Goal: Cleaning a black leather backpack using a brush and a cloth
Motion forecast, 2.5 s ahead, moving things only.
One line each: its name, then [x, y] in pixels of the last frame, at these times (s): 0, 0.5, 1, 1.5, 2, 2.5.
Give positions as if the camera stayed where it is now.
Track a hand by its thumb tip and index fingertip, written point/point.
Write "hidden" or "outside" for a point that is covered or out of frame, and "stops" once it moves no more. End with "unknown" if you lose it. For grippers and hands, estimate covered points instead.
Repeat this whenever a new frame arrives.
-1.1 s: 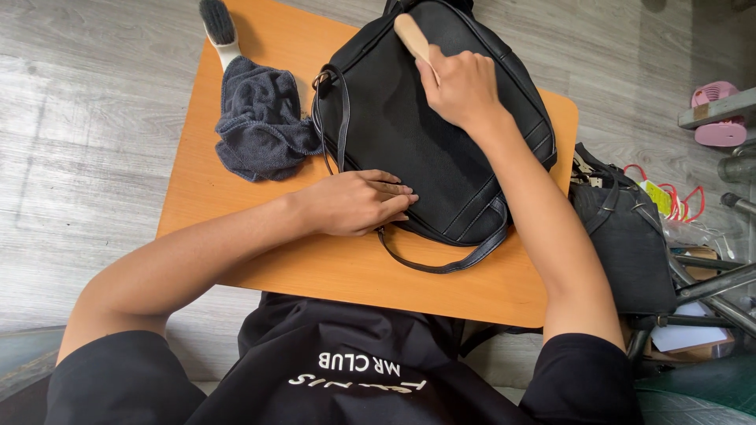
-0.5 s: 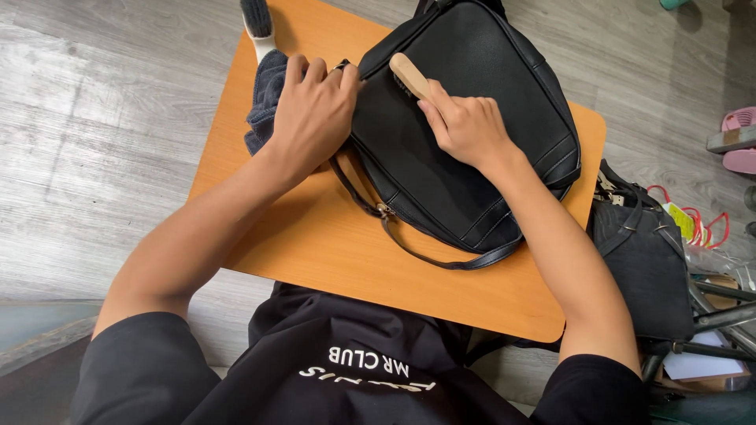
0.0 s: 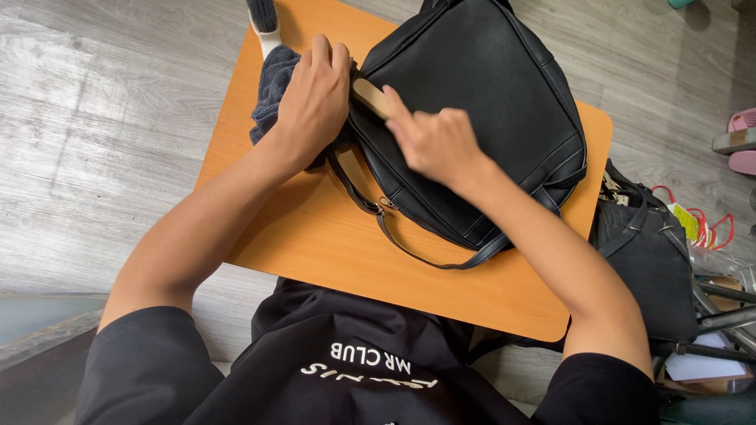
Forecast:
wooden-handled brush: [379, 103] [401, 139] [404, 221] [409, 241] stops
dark gray cloth: [273, 97] [273, 97] [273, 97] [317, 104] [302, 113] [332, 150]
black leather backpack: [468, 122] [465, 119] [476, 116] [482, 127] stops
left hand: [333, 70]/[338, 73] [343, 75]/[344, 84] [382, 102]/[366, 111] [321, 86]/[317, 94] [334, 99]/[330, 101] [346, 110]/[329, 118]
right hand: [391, 126]/[385, 93] [418, 162]/[411, 130] [424, 230]/[407, 204] [431, 262]/[408, 222] [408, 257]/[422, 231] [405, 263]/[419, 223]

